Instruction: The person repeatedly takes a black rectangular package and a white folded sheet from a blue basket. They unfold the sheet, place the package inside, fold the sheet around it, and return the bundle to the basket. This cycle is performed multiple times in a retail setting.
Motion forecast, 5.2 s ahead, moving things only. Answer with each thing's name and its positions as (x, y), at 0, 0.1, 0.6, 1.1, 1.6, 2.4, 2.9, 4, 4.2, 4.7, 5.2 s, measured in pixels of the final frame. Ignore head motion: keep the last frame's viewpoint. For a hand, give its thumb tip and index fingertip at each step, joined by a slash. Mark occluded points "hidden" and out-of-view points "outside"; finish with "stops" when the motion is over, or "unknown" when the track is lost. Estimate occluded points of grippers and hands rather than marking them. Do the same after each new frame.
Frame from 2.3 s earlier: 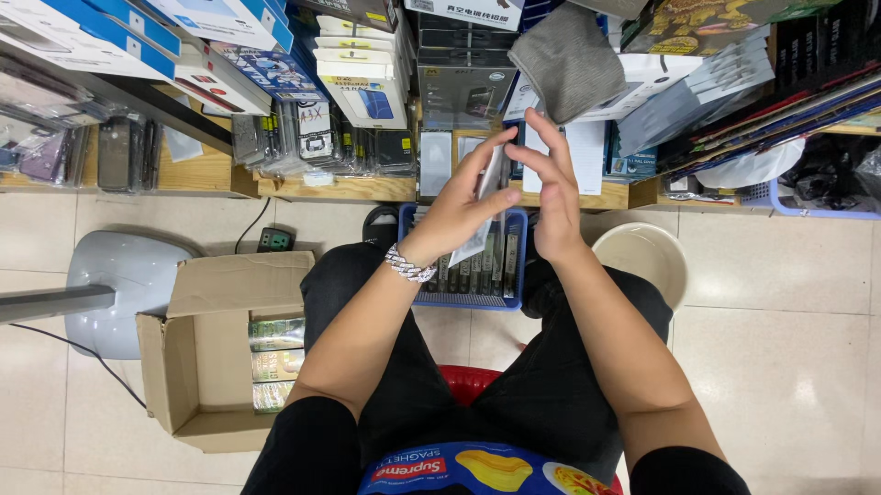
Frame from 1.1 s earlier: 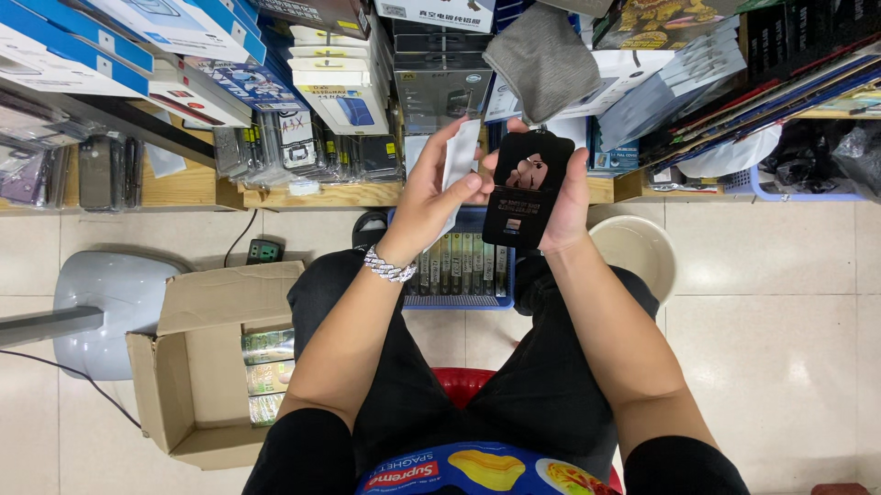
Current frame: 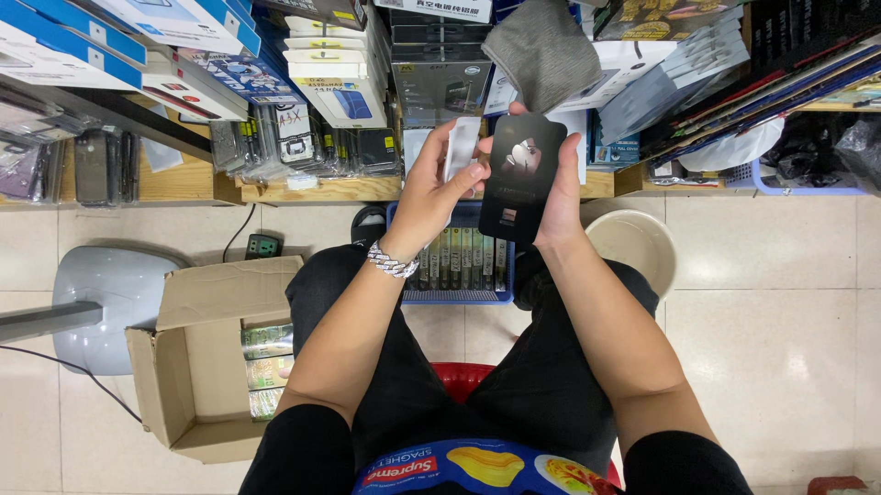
black glass screen protector: (522, 179) (524, 178) (523, 177) (515, 173) (488, 168) (497, 177) (509, 189) (587, 165) (584, 166) stops
white paper sleeve: (460, 158) (460, 158) (461, 156) (457, 156) (466, 218) (480, 244) (485, 260) (491, 205) (491, 207) (498, 223) (500, 218)
left hand: (482, 172)/(468, 131) (478, 172)/(465, 131) (480, 172)/(466, 131) (489, 173)/(463, 122) (479, 164)/(486, 139) (470, 173)/(515, 168) (489, 175)/(530, 185) (500, 212)/(480, 219) (499, 215)/(473, 221) (503, 235)/(471, 235) (502, 230)/(461, 226)
right hand: (578, 140)/(512, 113) (582, 141)/(511, 116) (582, 138)/(499, 122) (562, 136)/(516, 109) (541, 139)/(524, 115) (540, 163)/(541, 127) (560, 154)/(508, 116) (670, 131)/(599, 94) (665, 132)/(595, 95) (660, 130)/(593, 94) (659, 135)/(588, 97)

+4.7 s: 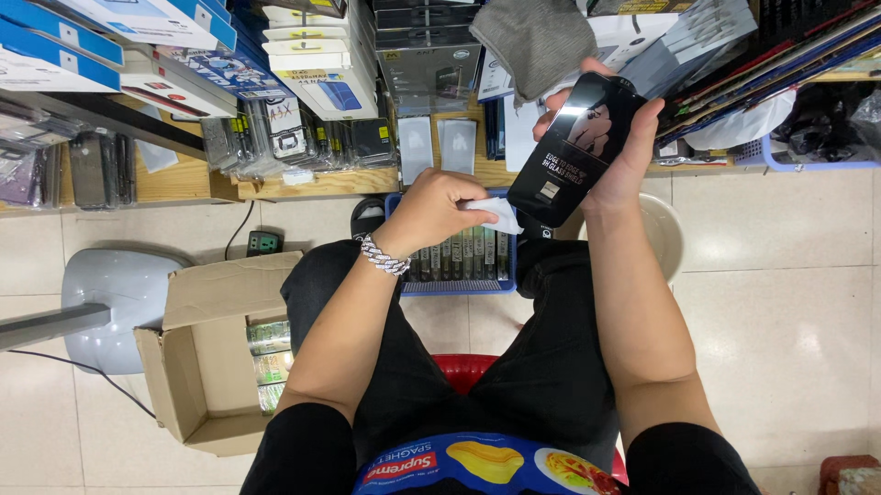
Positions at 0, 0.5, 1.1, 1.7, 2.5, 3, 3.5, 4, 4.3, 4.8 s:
black glass screen protector: (577, 150) (575, 151) (571, 153) (585, 147) (571, 159) (563, 160) (569, 146) (559, 142) (514, 146) hidden
white paper sleeve: (493, 213) (495, 208) (495, 208) (477, 210) (492, 225) (487, 232) (503, 228) (500, 217) (490, 213) (469, 192)
left hand: (499, 226)/(465, 227) (497, 221)/(455, 218) (497, 221)/(460, 222) (485, 185)/(487, 191) (507, 218)/(508, 215) (506, 212)/(510, 213) (503, 206)/(521, 203) (496, 190)/(509, 185) (481, 175)/(497, 172) (457, 150)/(468, 143)
right hand: (658, 110)/(587, 74) (657, 115)/(582, 77) (649, 116)/(576, 80) (667, 103)/(596, 72) (640, 116)/(567, 85) (626, 108)/(551, 89) (643, 94)/(572, 67) (633, 105)/(583, 67) (545, 136)/(504, 111) (480, 177)/(476, 140)

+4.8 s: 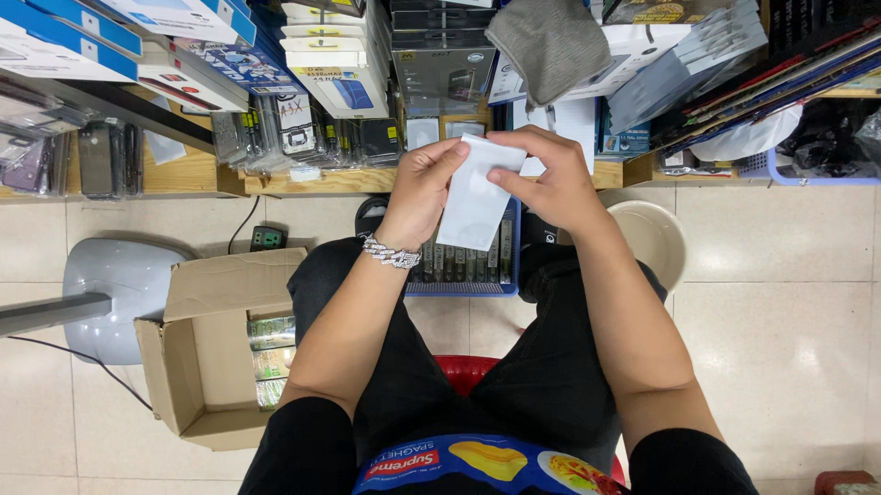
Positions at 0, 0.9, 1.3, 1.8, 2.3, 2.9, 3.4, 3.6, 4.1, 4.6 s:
white paper sleeve: (479, 194) (482, 193) (464, 133) (487, 140) (485, 131) (479, 130) (477, 130) (482, 125) (488, 134) (488, 123)
left hand: (468, 152)/(479, 145) (489, 179)/(488, 163) (431, 138)/(414, 115) (476, 153)/(439, 134) (445, 140)/(439, 128) (444, 135)/(439, 120) (412, 123)/(428, 115) (463, 138)/(443, 114) (481, 145)/(441, 139) (439, 131)/(432, 123)
right hand: (490, 179)/(489, 142) (496, 170)/(494, 155) (494, 154)/(498, 140) (487, 151)/(526, 150) (513, 139)/(526, 136) (519, 137)/(531, 118) (510, 142)/(517, 135) (516, 138)/(529, 130) (494, 147)/(538, 140) (522, 134)/(527, 131)

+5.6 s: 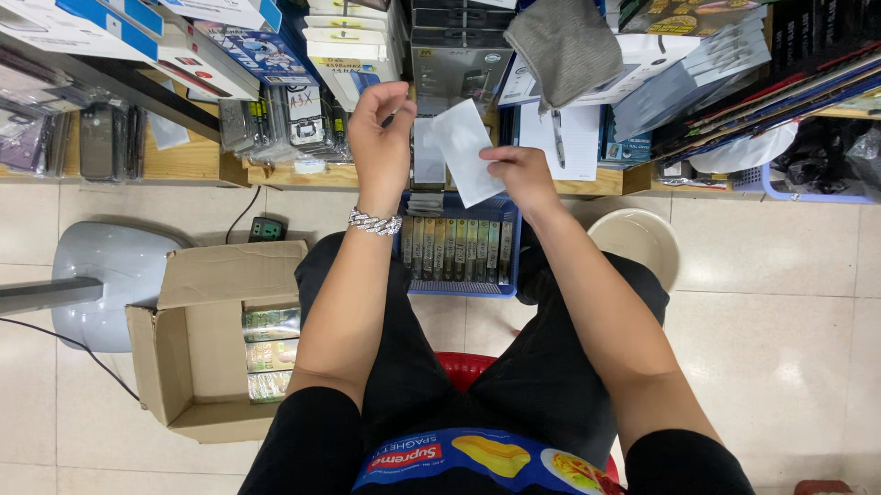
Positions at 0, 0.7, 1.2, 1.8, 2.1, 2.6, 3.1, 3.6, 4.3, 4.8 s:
white paper sleeve: (468, 153) (425, 150) stops
white paper sleeve: (470, 167) (470, 167) (470, 167) (470, 167) (466, 154) (458, 149) (455, 130) (446, 143) (468, 149) (523, 235)
black glass screen protector: hidden hidden hidden hidden hidden hidden hidden hidden (463, 76) (565, 168)
left hand: (409, 110)/(408, 97) (536, 258)/(532, 244) (536, 277)/(528, 270) (546, 274)/(533, 272) (576, 314)/(555, 312) (587, 281)/(592, 284) (413, 131)/(434, 97) (404, 131)/(478, 125) (429, 142)/(502, 156) (510, 201)/(568, 234)
right hand: (491, 174)/(482, 159) (441, 169)/(429, 155) (441, 167)/(434, 157) (463, 172)/(488, 167) (474, 153)/(480, 161) (474, 175)/(476, 173) (476, 179)/(469, 179) (466, 197)/(461, 211) (480, 207)/(470, 202) (614, 200)/(546, 131)

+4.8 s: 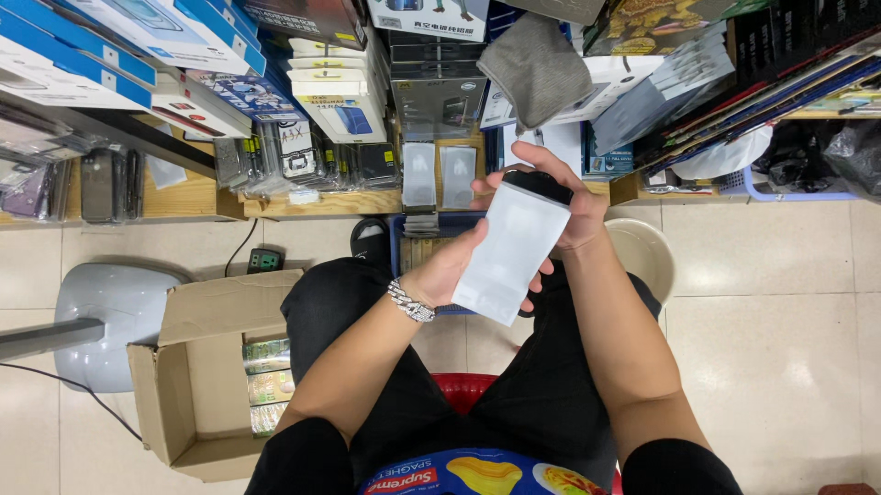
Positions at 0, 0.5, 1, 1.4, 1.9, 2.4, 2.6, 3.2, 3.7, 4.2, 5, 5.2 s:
white paper sleeve: (509, 253) (516, 248) (510, 260) (481, 286) (454, 240) (434, 230) (407, 206) (397, 210) (425, 236) (403, 210) (438, 282) (436, 281)
black glass screen protector: (537, 187) (557, 162) (580, 151) (506, 212) (470, 216) (460, 207) (438, 191) (426, 188) (454, 209) (430, 188) (463, 224) (466, 218)
left hand: (488, 221)/(548, 250) (490, 233)/(548, 262) (498, 265)/(552, 249) (472, 212)/(532, 227) (441, 180)/(506, 194) (433, 181)/(471, 181) (397, 164)/(450, 161) (390, 161)/(450, 159) (433, 184)/(481, 182) (390, 153)/(462, 162) (451, 201)/(469, 186) (454, 193)/(474, 173)
right hand: (586, 215)/(517, 153) (614, 162)/(559, 120) (657, 118)/(618, 90) (561, 153)/(521, 140) (530, 185)/(509, 142) (473, 233)/(461, 165) (444, 270)/(420, 213) (453, 287)/(415, 236) (496, 219)/(488, 151) (430, 295)/(398, 253) (462, 247)/(452, 180) (481, 223)/(477, 156)

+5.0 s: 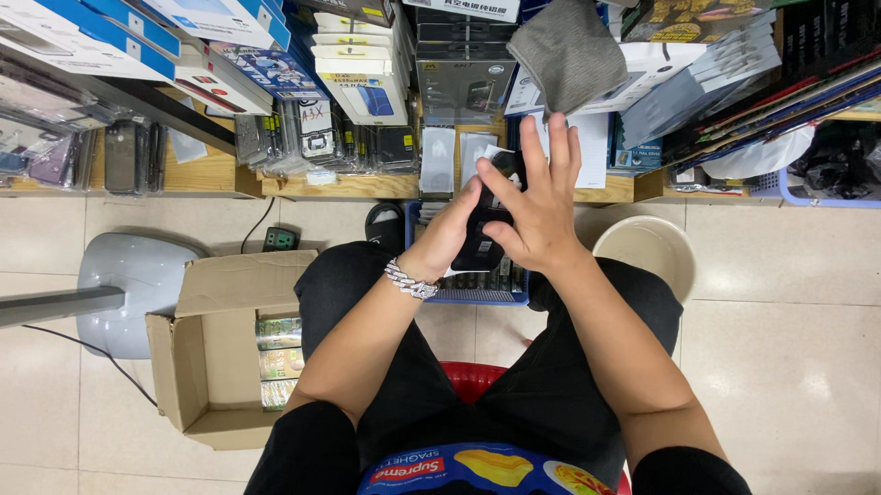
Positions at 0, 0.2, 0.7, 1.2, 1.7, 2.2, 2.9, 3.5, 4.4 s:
white paper sleeve: (454, 271) (452, 270) (463, 272) (503, 248) (446, 243) (434, 213) (442, 208) (464, 213) (481, 174)
black glass screen protector: (483, 213) (487, 208) (480, 204) (481, 202) (428, 166) (404, 150) (444, 162) (486, 189) (508, 192)
left hand: (472, 189)/(491, 175) (477, 181)/(498, 161) (443, 165)/(487, 172) (457, 175)/(497, 176) (393, 143)/(449, 136) (354, 132)/(419, 106) (394, 133)/(451, 118) (460, 166)/(476, 120) (520, 214)/(482, 131)
right hand: (482, 237)/(475, 168) (503, 213)/(503, 144) (523, 203)/(523, 136) (508, 230)/(513, 158) (480, 281)/(457, 213) (496, 254)/(471, 193) (467, 285)/(448, 227) (512, 251)/(469, 200) (524, 187)/(526, 129)

